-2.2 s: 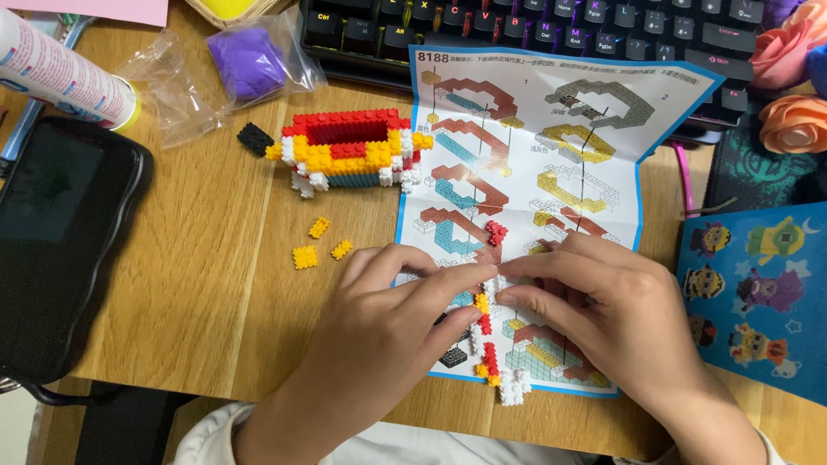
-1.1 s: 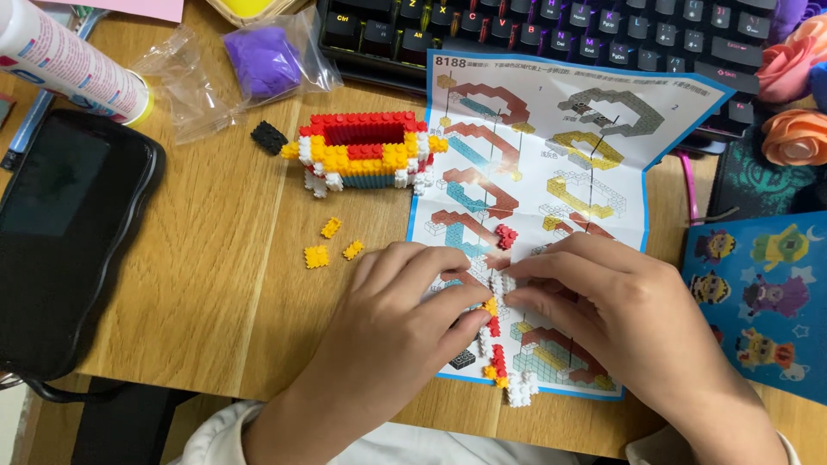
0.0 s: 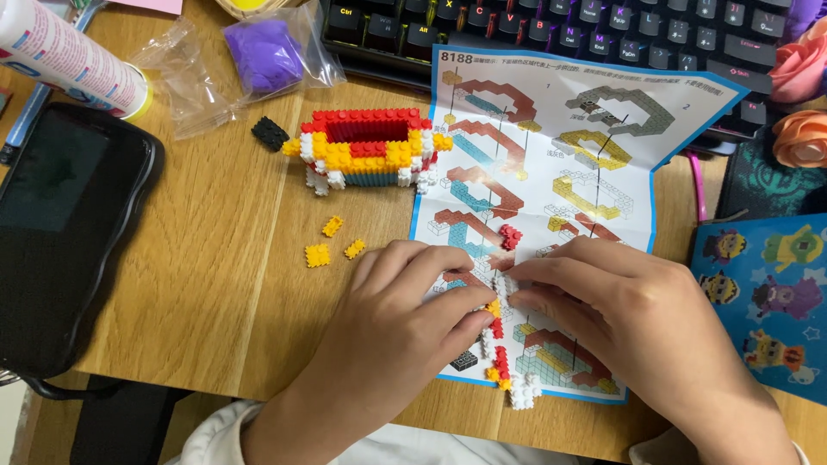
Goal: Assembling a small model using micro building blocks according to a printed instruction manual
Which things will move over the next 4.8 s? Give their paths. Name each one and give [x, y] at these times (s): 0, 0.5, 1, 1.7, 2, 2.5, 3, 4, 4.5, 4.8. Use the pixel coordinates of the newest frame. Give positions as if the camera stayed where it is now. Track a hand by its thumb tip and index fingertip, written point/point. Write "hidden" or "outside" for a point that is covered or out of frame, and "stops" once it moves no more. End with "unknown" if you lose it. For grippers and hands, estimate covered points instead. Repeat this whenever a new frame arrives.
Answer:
red, white and yellow block strip: [498, 340] [499, 340] [499, 341] [501, 346] [501, 339] [495, 318] [486, 315] [499, 301] [517, 288] [516, 287]
small white block: hidden hidden hidden [512, 289] [524, 292] [544, 287] [542, 288] [545, 286] [554, 277] [553, 277]
left hand: [485, 307]/[484, 303] [488, 307]/[480, 304] [491, 303]/[484, 297] [490, 307]/[484, 304] [501, 316]/[487, 300] [505, 304]/[491, 268] [494, 301]/[505, 292] [532, 308]/[527, 278] [544, 300]/[536, 269] [544, 300]/[538, 270]
right hand: [525, 299]/[518, 275] [529, 299]/[520, 275] [567, 310]/[541, 305] [524, 310]/[527, 281] [536, 306]/[532, 279] [544, 303]/[560, 301] [534, 311]/[542, 287] [542, 310]/[551, 288] [549, 296]/[561, 280] [547, 298]/[562, 283]

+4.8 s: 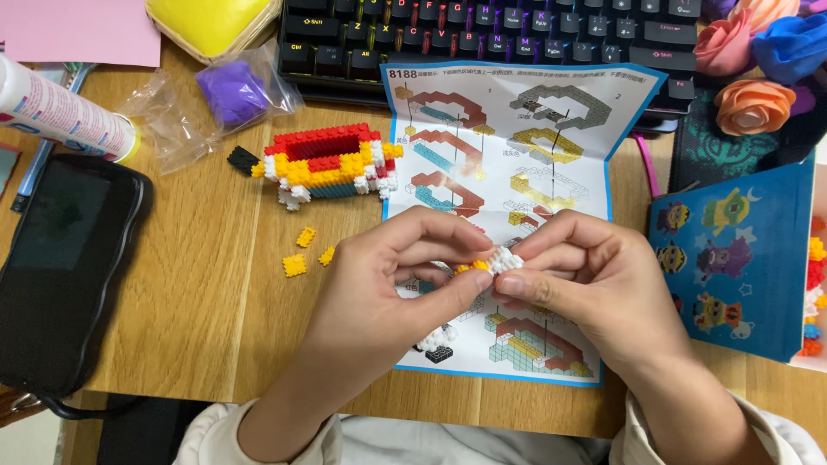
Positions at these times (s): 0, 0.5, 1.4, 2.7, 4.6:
red, white and yellow block strip: [470, 273] [469, 281] [454, 294] [488, 283] [496, 288]
left hand: [487, 279]/[479, 252] [486, 285]/[474, 266] [484, 290]/[459, 281] [479, 344]/[484, 279] [458, 340]/[455, 288]
right hand: [506, 282]/[521, 266] [499, 300]/[519, 285] [494, 303]/[518, 287] [503, 301]/[497, 273] [746, 253]/[734, 216]

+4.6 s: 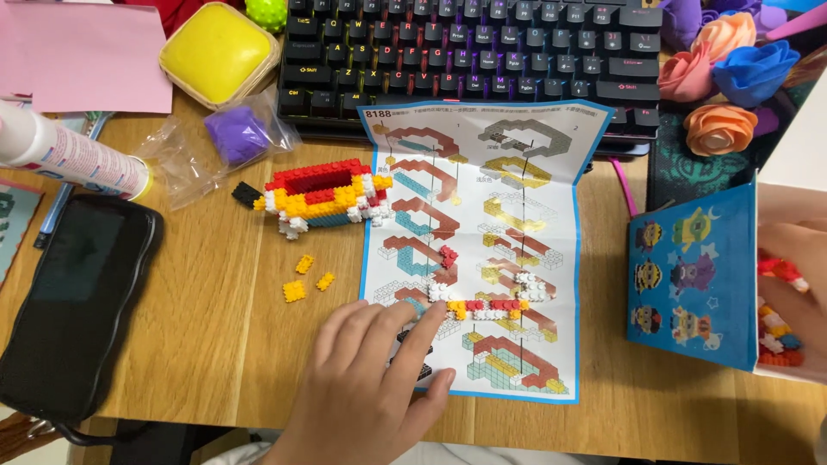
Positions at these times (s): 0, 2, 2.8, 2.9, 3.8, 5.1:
small white block: hidden hidden [491, 297] [490, 295] [470, 270] [473, 270]
left hand: [447, 360]/[443, 309] [447, 350]/[449, 303] [465, 334]/[459, 304] [470, 332]/[461, 303] [475, 333]/[474, 298] [483, 373]/[487, 308]
right hand: [730, 266]/[716, 230] [758, 458]/[749, 443] [499, 320]/[498, 311] [496, 312]/[506, 325] [498, 291]/[472, 257] [485, 282]/[475, 261]

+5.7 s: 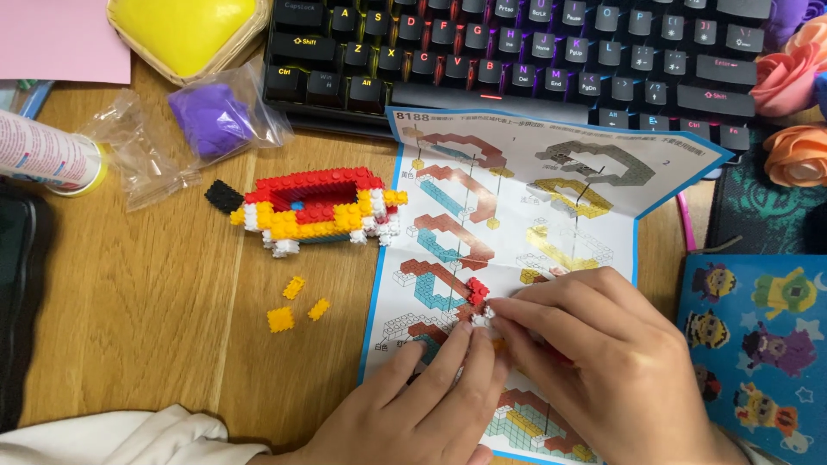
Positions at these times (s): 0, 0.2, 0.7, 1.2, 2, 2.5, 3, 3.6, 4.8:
left hand: [495, 443]/[502, 350] [496, 435]/[500, 349] [487, 433]/[503, 353] [484, 440]/[495, 354] [478, 437]/[504, 353] [488, 440]/[501, 352] [496, 437]/[501, 351] stops
right hand: [500, 330]/[494, 303] [497, 332]/[494, 309] [499, 323]/[520, 337] [503, 322]/[512, 335] unknown

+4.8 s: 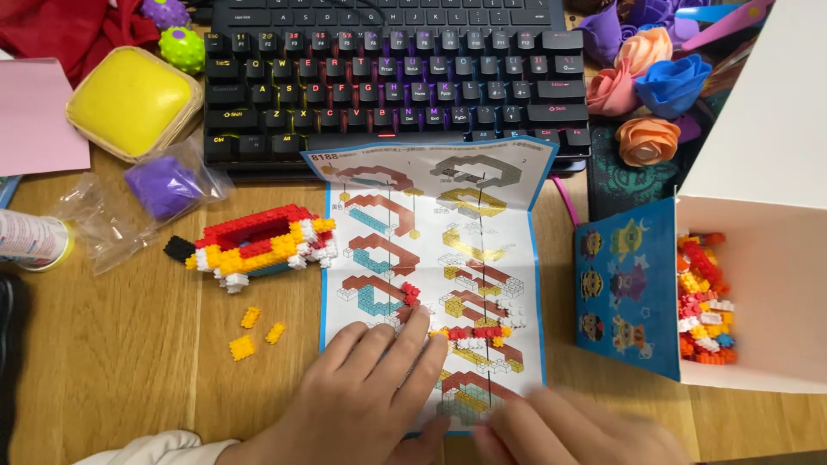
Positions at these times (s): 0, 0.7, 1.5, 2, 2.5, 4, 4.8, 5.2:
small red block: hidden [565, 288] [458, 299] [451, 307] [450, 308] hidden [456, 311] [456, 311]
red block cluster: [411, 294] [411, 294] [411, 294] [411, 294] [411, 294] [416, 305] [438, 365] [436, 378]
left hand: [451, 414]/[441, 340] [447, 414]/[444, 340] [451, 410]/[444, 338] [443, 406]/[444, 335] [441, 405]/[446, 334] [411, 346]/[403, 346] [425, 365]/[424, 350] [428, 372]/[421, 365]
right hand: [469, 401]/[502, 416] [567, 298]/[567, 275] [463, 309]/[462, 294] [459, 320]/[452, 302] [461, 321]/[452, 300] [426, 303]/[398, 283] [439, 376]/[442, 348] [444, 387]/[444, 359]

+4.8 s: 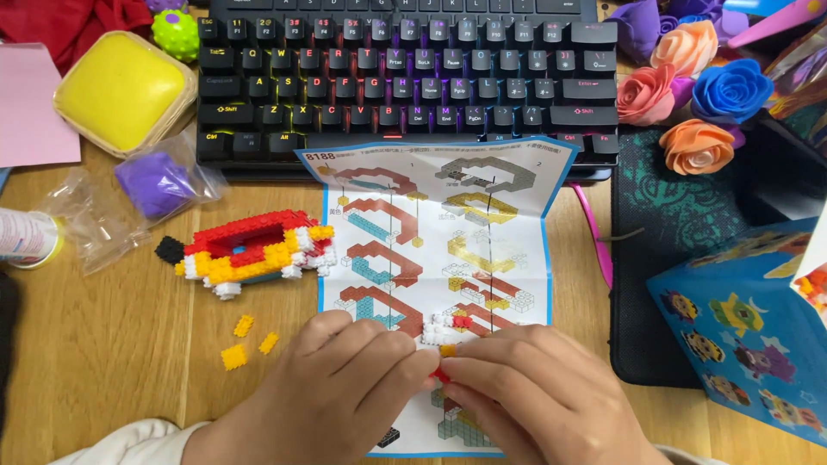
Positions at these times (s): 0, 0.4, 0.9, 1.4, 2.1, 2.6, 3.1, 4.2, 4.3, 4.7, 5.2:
red block cluster: [441, 375] [438, 387] [453, 409] [454, 411] [455, 411] [458, 415] [463, 392] [454, 367] [446, 346] [431, 305] [416, 317]
tiny red block: hidden hidden hidden hidden hidden hidden hidden hidden [482, 412] [543, 273] [530, 263]
left hand: [427, 375]/[426, 358] [430, 381]/[424, 373] [459, 411]/[427, 398] [455, 406]/[423, 408] [465, 412]/[428, 409] [469, 415]/[426, 414] [451, 382]/[420, 402] [455, 374]/[431, 379] [460, 373]/[446, 374] [440, 321]/[430, 319] [423, 332]/[434, 311]
right hand: [441, 389]/[446, 359] [447, 400]/[448, 371] [451, 408]/[460, 389] [454, 417]/[459, 398] [454, 417]/[464, 400] [450, 417]/[466, 403] [459, 393]/[469, 394] [462, 393]/[495, 400] [482, 427]/[508, 438] [548, 298]/[551, 274] unknown

